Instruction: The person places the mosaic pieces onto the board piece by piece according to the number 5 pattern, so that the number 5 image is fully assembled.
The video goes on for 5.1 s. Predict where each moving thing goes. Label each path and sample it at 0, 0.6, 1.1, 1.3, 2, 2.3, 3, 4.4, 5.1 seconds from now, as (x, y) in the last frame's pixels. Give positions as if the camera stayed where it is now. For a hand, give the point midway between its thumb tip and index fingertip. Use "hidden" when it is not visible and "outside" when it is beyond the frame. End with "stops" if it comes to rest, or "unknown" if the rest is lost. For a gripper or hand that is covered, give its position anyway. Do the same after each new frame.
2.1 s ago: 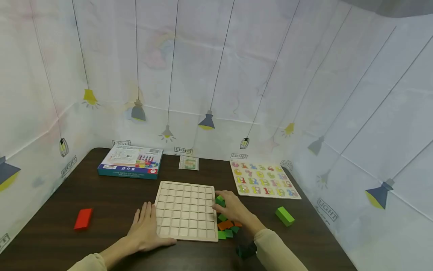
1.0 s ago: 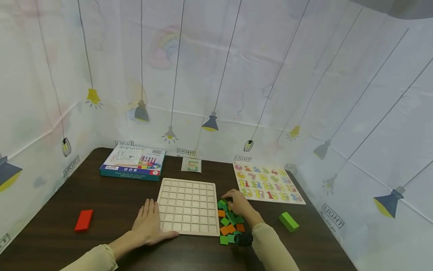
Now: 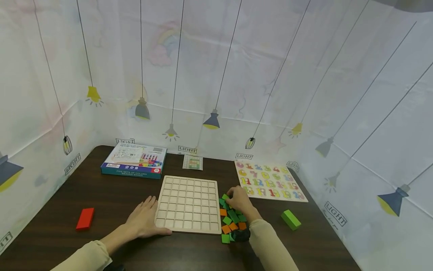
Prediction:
light green square tile: hidden (220, 191) (209, 189) (206, 190) stops
right hand: (234, 196) (228, 189) (218, 187) (215, 187) (213, 187) (214, 187) (229, 186) (243, 204) (246, 203)

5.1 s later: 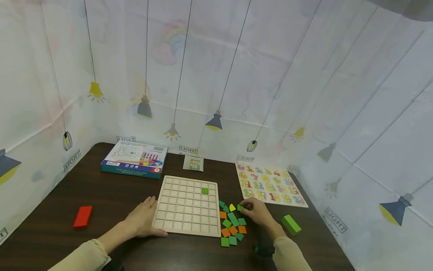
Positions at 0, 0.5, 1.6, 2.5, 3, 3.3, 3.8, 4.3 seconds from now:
light green square tile: (240, 207) (232, 197) (201, 187) (196, 189) stops
right hand: (246, 206) (239, 195) (208, 185) (206, 186) (223, 187) (232, 192) (236, 205) (232, 226)

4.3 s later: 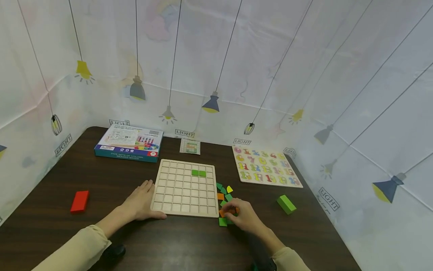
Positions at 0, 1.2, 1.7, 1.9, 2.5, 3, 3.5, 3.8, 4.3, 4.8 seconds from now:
light green square tile: (223, 222) (223, 218) (218, 205) (214, 198) (200, 182) (194, 176) (190, 173) stops
right hand: (230, 209) (228, 215) (223, 201) (219, 194) (208, 177) (203, 171) (198, 168) (196, 168) (195, 168) (201, 168)

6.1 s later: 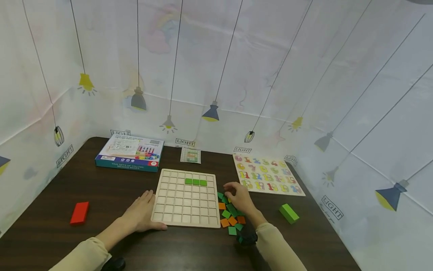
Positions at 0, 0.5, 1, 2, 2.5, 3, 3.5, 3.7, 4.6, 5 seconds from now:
dark green rounded tile: (221, 196) (220, 194) (221, 193) (216, 186) (202, 179) (188, 179) (181, 180) stops
right hand: (232, 188) (226, 190) (227, 186) (223, 181) (208, 176) (195, 176) (189, 177) (189, 178) (207, 179) (223, 187)

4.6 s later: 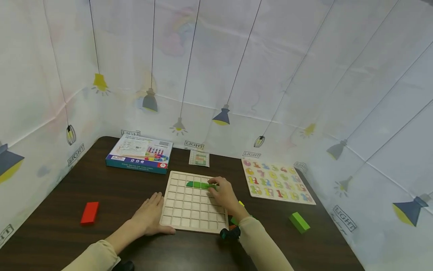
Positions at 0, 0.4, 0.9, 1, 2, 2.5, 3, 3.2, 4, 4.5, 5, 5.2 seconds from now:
orange square tile: (230, 212) (230, 212) (230, 212) (230, 211) (231, 208) (222, 201) (205, 193) (200, 191) (188, 190) stops
right hand: (216, 183) (231, 192) (237, 204) (237, 206) (238, 204) (228, 196) (213, 188) (207, 186) (196, 185) (196, 186) (208, 188) (214, 191)

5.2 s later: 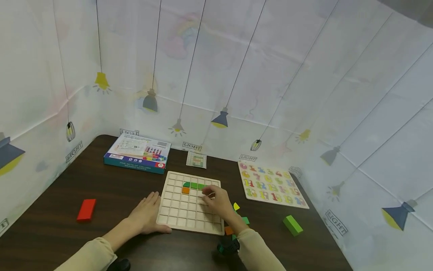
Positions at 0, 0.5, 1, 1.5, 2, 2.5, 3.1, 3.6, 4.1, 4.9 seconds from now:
orange square tile: hidden hidden hidden (245, 227) (245, 227) (245, 223) (221, 206) (207, 199) (194, 196) (184, 196)
right hand: (211, 192) (230, 205) (245, 212) (253, 220) (253, 223) (252, 219) (230, 202) (215, 195) (204, 191) (193, 192)

